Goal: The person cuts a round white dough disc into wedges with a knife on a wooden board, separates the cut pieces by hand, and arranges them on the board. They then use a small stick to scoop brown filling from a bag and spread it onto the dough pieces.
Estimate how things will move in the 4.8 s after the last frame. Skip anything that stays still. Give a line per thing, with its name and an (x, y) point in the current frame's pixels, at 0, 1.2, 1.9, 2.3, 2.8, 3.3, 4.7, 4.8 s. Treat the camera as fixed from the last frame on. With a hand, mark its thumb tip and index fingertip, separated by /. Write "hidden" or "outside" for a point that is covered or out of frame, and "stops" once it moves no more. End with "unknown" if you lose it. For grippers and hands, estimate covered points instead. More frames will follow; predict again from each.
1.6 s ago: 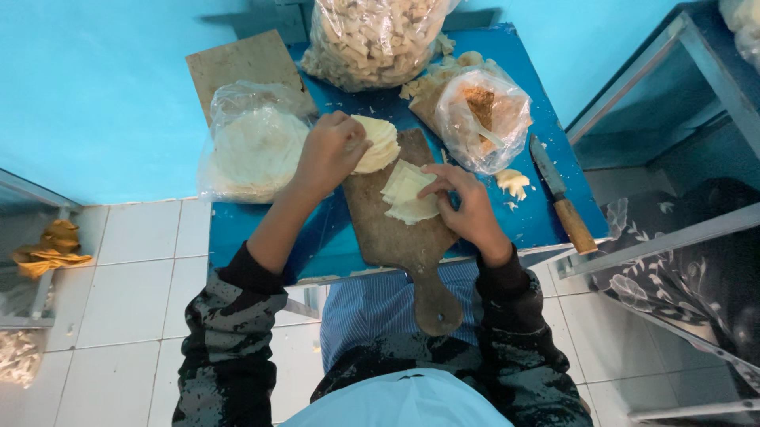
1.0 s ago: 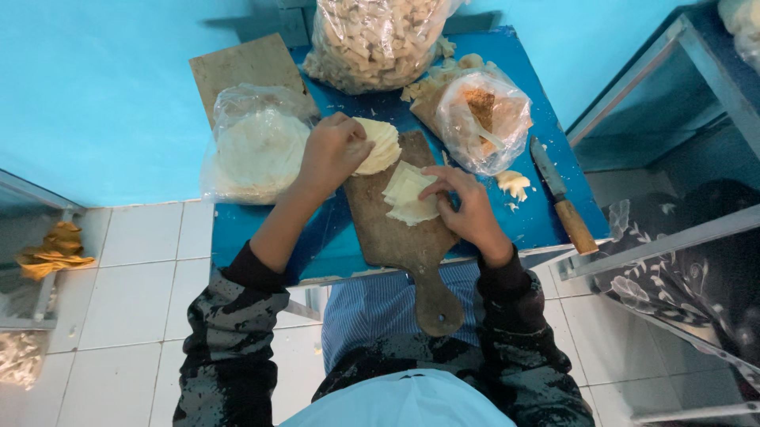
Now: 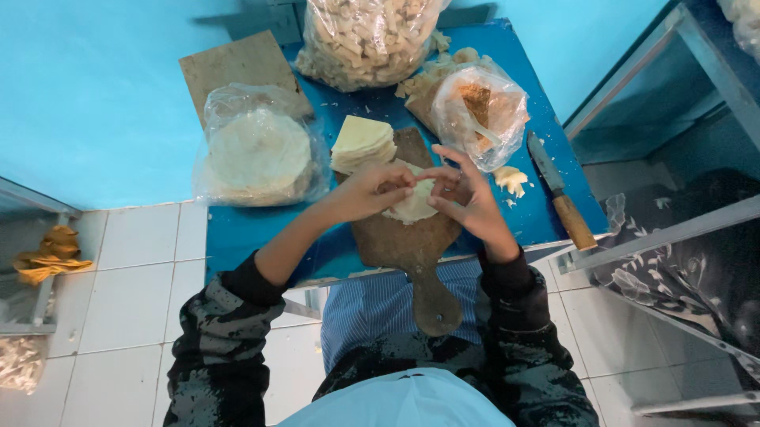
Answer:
thin dough wedge: (414, 190) (416, 209) (412, 212) (412, 212) (412, 212) hidden hidden hidden
thin dough wedge: (363, 132) (363, 132) (373, 131) (318, 107) (334, 105) (415, 201) (420, 221) (419, 227)
left hand: (410, 193)/(410, 190) (395, 226)/(398, 221) (361, 142)/(357, 140) (301, 95)/(303, 99) (313, 99)/(319, 105) (407, 181)/(405, 179) (403, 214)/(402, 207) (384, 164)/(384, 158)
right hand: (428, 203)/(435, 147) (438, 213)/(419, 179) (442, 206)/(423, 174) (440, 205)/(424, 174) (433, 193)/(433, 164) (434, 212)/(450, 152) (452, 214)/(435, 171) (457, 212)/(438, 169)

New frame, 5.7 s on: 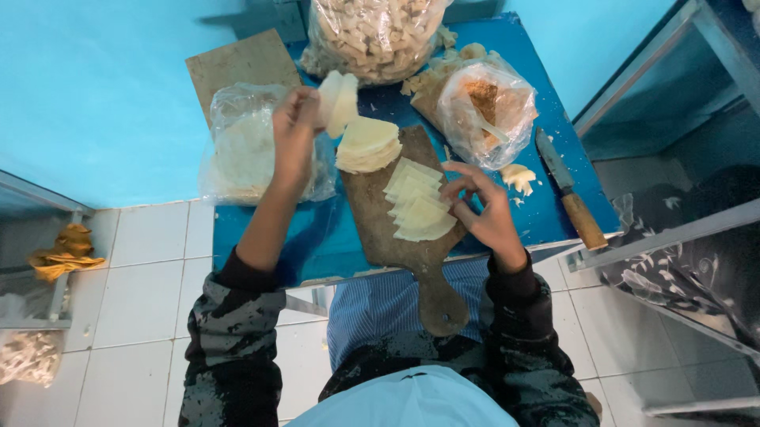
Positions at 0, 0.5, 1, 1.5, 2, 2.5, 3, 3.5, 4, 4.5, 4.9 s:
thin dough wedge: (342, 107) (430, 217) (445, 244) (435, 241) (424, 223) (427, 229) (432, 235) (432, 235) hidden hidden hidden
thin dough wedge: (332, 97) (415, 220) (367, 196) (360, 199) (360, 199) (360, 199) (364, 197) (437, 268) (426, 238) (432, 246) (432, 246)
left hand: (314, 99)/(320, 99) (411, 209)/(411, 213) (370, 195)/(362, 189) (426, 250)/(431, 237) (406, 210)/(406, 206) (404, 249)/(411, 237) (373, 200)/(357, 186) (436, 269)/(433, 255) (403, 249)/(403, 246) (400, 260)/(403, 250) (423, 246)/(407, 217)
right hand: (456, 205)/(448, 166) (445, 229)/(459, 207) (456, 232)/(474, 190) (454, 245)/(458, 191) (451, 211)/(458, 172) (458, 233)/(455, 223) (481, 234)/(470, 216) (445, 269)/(456, 220) (449, 248)/(440, 242) (496, 236)/(483, 214) (526, 206)/(511, 179)

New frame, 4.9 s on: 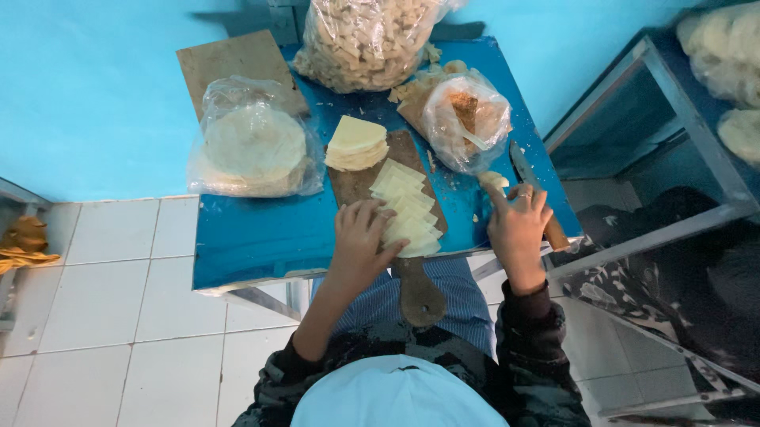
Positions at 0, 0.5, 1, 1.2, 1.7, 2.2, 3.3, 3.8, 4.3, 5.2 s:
left hand: (406, 241)/(392, 213) (408, 248)/(398, 219) (401, 246)/(396, 236) stops
right hand: (500, 210)/(488, 184) (498, 211)/(483, 194) (436, 237)/(413, 218) (442, 234)/(423, 215) (433, 231)/(410, 209) (427, 233)/(408, 213) (430, 214)/(402, 196) (431, 211)/(398, 189) (412, 202)/(390, 180) (418, 193)/(394, 166)

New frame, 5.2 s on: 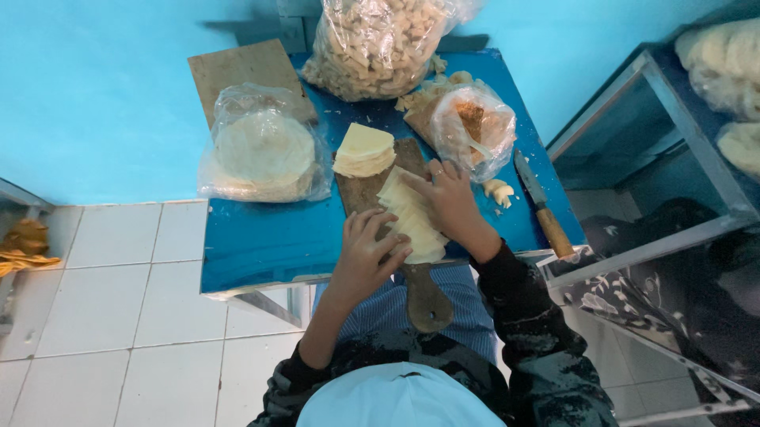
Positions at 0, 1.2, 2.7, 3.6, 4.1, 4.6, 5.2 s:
small white plastic spoon: (476, 146) (476, 146) (476, 138) (501, 136) (461, 209) (432, 238) (452, 226)
left hand: (408, 252)/(404, 242) (407, 252)/(403, 242) (403, 251)/(400, 241) (390, 249)/(376, 235) (397, 262)/(387, 249) (400, 249)/(393, 239) (399, 248)/(394, 233)
right hand: (425, 200)/(402, 173) (412, 171)/(405, 167) (487, 137)/(492, 113) (535, 132)/(563, 110) (497, 208)/(513, 183) (473, 247)/(495, 218) (490, 238)/(511, 219)

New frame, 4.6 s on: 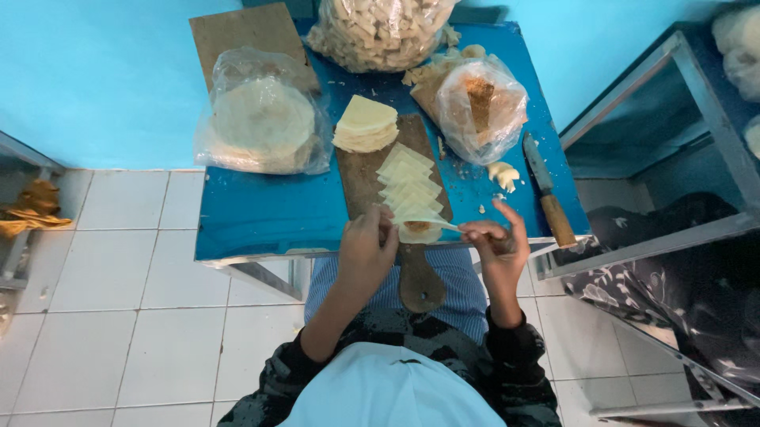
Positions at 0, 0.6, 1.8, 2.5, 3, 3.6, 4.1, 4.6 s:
thin dough wedge: (418, 229) (418, 229) (422, 230) (421, 229) (420, 228) (420, 226) (419, 221) (417, 214)
small white plastic spoon: (430, 219) (451, 208) (483, 123) stops
left hand: (396, 228)/(390, 218) (396, 227)/(391, 212) (411, 233)/(410, 216) (409, 238)/(411, 229) (411, 244)/(411, 232) (409, 228)/(410, 222) (411, 232)/(410, 225) (406, 221)/(408, 218)
right hand: (472, 231)/(496, 202) (490, 223)/(513, 204) (432, 231)/(457, 202) (427, 250)/(441, 216) (430, 234)/(437, 216) (427, 228)/(428, 192) (426, 232)/(426, 200) (428, 220)/(418, 182)

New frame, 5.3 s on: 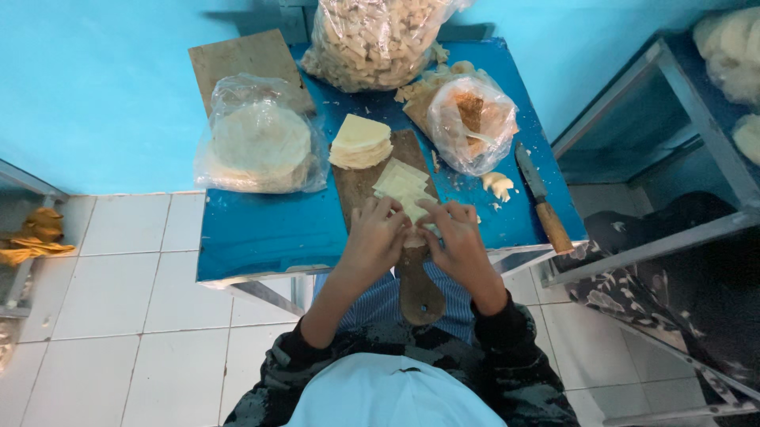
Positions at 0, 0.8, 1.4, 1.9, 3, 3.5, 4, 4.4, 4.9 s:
thin dough wedge: (413, 221) (410, 207) (434, 195) hidden hidden hidden hidden hidden hidden
small white plastic spoon: (476, 135) (476, 135) (476, 135) (476, 135) (475, 129) (482, 131) (495, 132) (502, 135) (436, 221)
left hand: (405, 234)/(404, 228) (399, 219)/(397, 196) (408, 225)/(386, 186) (389, 226)/(378, 205) (395, 236)/(388, 219) stops
right hand: (422, 233)/(418, 205) (421, 215)/(436, 180) (435, 207)/(454, 165) outside (489, 128)/(497, 103) (505, 128)/(520, 104) (526, 130)/(539, 109) (539, 136)/(556, 118) (472, 222)/(482, 200)

